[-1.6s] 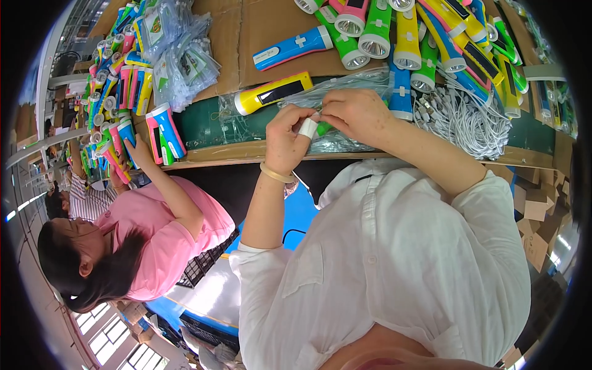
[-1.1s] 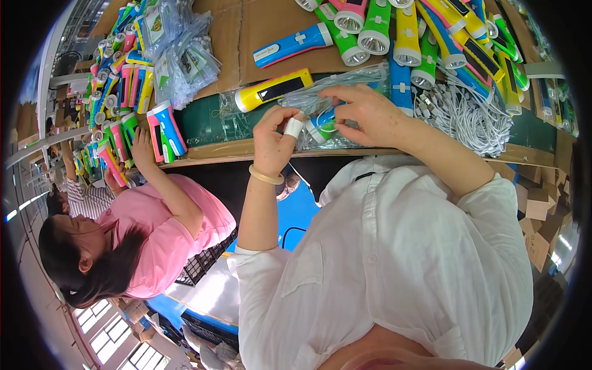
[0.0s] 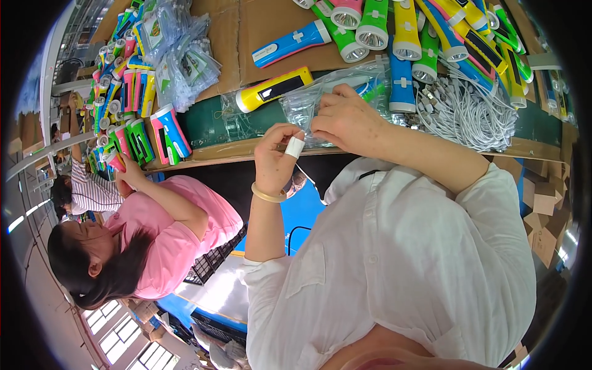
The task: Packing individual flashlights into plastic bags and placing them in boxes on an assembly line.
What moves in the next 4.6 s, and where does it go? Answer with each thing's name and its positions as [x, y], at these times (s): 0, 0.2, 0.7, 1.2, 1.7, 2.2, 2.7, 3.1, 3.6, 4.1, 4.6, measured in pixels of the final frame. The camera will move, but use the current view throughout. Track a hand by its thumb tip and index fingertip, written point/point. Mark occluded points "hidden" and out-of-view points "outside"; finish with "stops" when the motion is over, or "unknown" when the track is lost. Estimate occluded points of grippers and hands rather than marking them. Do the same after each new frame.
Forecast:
clear zip bag with blue-green flashlight: [350, 100] [351, 100] [350, 98] [351, 98] [351, 99] [349, 101] [348, 101] [347, 102] [337, 111] stops
left hand: [302, 136]/[299, 131] [304, 138]/[301, 133] [305, 141]/[304, 133] [307, 138]/[304, 131] [305, 142]/[304, 136] [300, 148]/[306, 134] [301, 148]/[306, 135] [298, 150]/[302, 137] [292, 140]/[290, 137] [311, 135]/[311, 125] [312, 129]/[311, 121]
right hand: [319, 138]/[320, 131] [318, 137]/[321, 131] [318, 136]/[323, 133] [317, 136]/[321, 132] [318, 136]/[321, 133] [319, 136]/[320, 133] [314, 142]/[311, 131] [319, 137]/[317, 133] [338, 120]/[337, 116] [334, 122]/[334, 115] [337, 118]/[335, 109]

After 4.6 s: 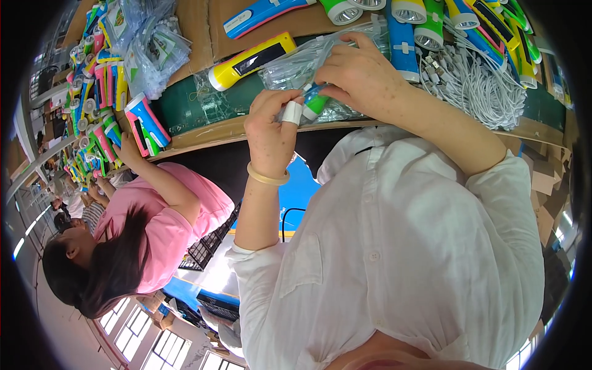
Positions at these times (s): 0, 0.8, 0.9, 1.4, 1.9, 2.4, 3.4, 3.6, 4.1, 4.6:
clear zip bag with blue-green flashlight: [331, 81] [330, 82] [330, 81] [342, 67] [342, 68] [343, 69] stops
left hand: [298, 103]/[296, 93] [291, 105]/[286, 98] [285, 108]/[282, 103] [288, 117]/[282, 106] [290, 112]/[284, 102] [289, 116]/[290, 107] [293, 129]/[297, 114] [300, 129]/[301, 117] [296, 133]/[309, 112] [295, 128]/[301, 111]
right hand: [326, 89]/[323, 79] [326, 74]/[328, 73] [324, 73]/[327, 68] [305, 106]/[306, 100] [300, 109]/[299, 102] [301, 109]/[302, 105] [315, 115]/[313, 109] [321, 117]/[318, 111] [324, 112]/[318, 107] [315, 113]/[303, 97]

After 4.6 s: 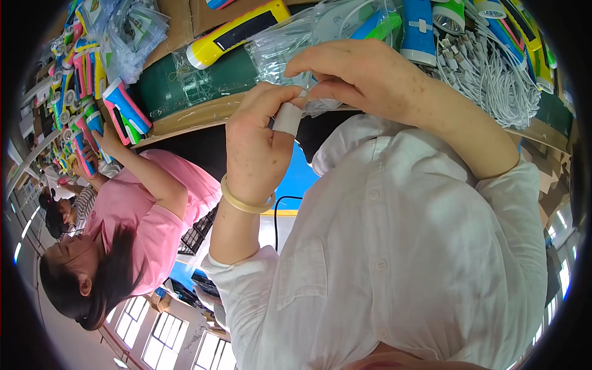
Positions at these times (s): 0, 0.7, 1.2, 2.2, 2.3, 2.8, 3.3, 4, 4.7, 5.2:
clear zip bag with blue-green flashlight: [353, 41] [350, 38] [346, 48] [339, 60] [337, 60] [337, 55] [333, 48] [331, 44] [334, 48] [336, 43]
left hand: [288, 112]/[295, 91] [283, 110]/[290, 93] [282, 103]/[283, 95] [279, 104]/[275, 97] [278, 105]/[275, 98] [282, 109]/[275, 99] [283, 113]/[275, 102] [293, 107]/[279, 86] [294, 106]/[291, 100] [300, 107]/[298, 100]
right hand: [313, 95]/[298, 75] [316, 97]/[320, 88] [328, 85]/[336, 77] [329, 77]/[333, 66] [327, 75]/[333, 65] [334, 68]/[326, 56] [316, 89]/[307, 80] [308, 103]/[302, 94] [315, 103]/[311, 94] [325, 101]/[323, 94]

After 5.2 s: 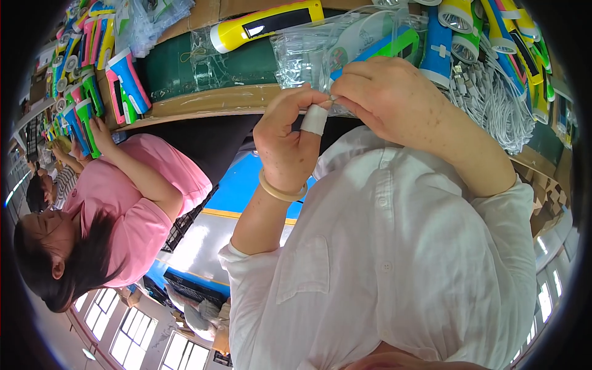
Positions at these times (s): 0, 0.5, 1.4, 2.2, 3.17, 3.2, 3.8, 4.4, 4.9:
clear zip bag with blue-green flashlight: [368, 52] [372, 51] [372, 50] [371, 48] [385, 54] [386, 55] [389, 54] [389, 57] [392, 60]
left hand: [321, 107]/[322, 99] [324, 107]/[323, 87] [318, 101]/[317, 87] [309, 96]/[311, 91] [318, 94]/[309, 84] [320, 94]/[311, 83] [320, 97]/[314, 87] [320, 106]/[310, 92] [319, 110]/[318, 98]
right hand: [348, 105]/[348, 97] [339, 104]/[343, 96] [340, 99]/[331, 89] [330, 89]/[320, 85] [334, 97]/[341, 87] [333, 100]/[341, 88] [348, 93]/[358, 93] [347, 99]/[359, 97] [352, 109]/[360, 103]

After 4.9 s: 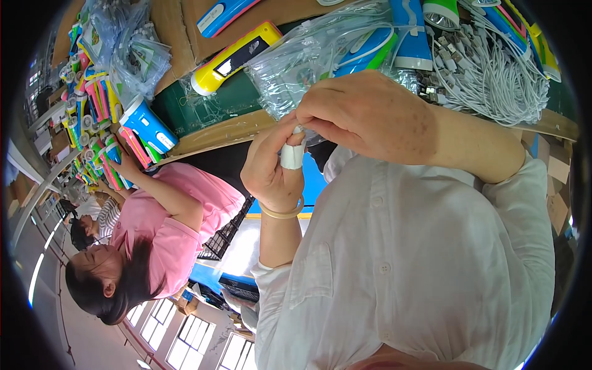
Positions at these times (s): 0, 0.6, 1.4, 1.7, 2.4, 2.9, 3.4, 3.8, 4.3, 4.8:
left hand: [295, 131]/[291, 121] [296, 136]/[294, 119] [297, 145]/[292, 119] [294, 144]/[289, 123] [299, 146]/[294, 129] [304, 142]/[295, 132] [310, 145]/[304, 137] [307, 140]/[301, 130] [301, 134]/[293, 125] [296, 124]/[286, 116]
right hand: [316, 129]/[324, 120] [327, 131]/[312, 116] [313, 130]/[310, 116] [317, 130]/[302, 123] [320, 134]/[301, 127] [327, 135]/[311, 127] [335, 135]/[321, 125] [332, 123]/[323, 116] [337, 112]/[322, 102] [325, 101]/[320, 93]

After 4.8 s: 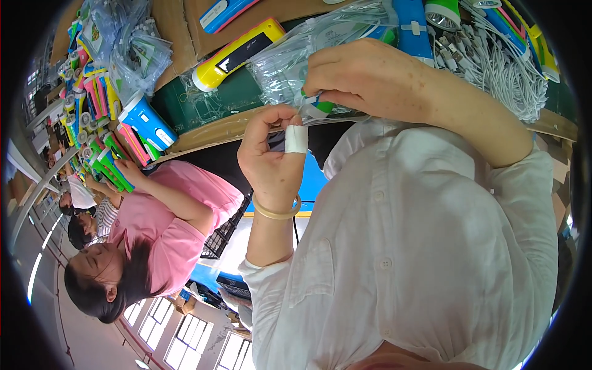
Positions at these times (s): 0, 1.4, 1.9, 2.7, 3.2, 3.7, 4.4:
right hand: [329, 98]/[324, 90] [329, 113]/[322, 109] [321, 112]/[321, 109] [314, 113]/[320, 106] [318, 117]/[316, 111] [321, 112]/[314, 102] [316, 116]/[317, 111]

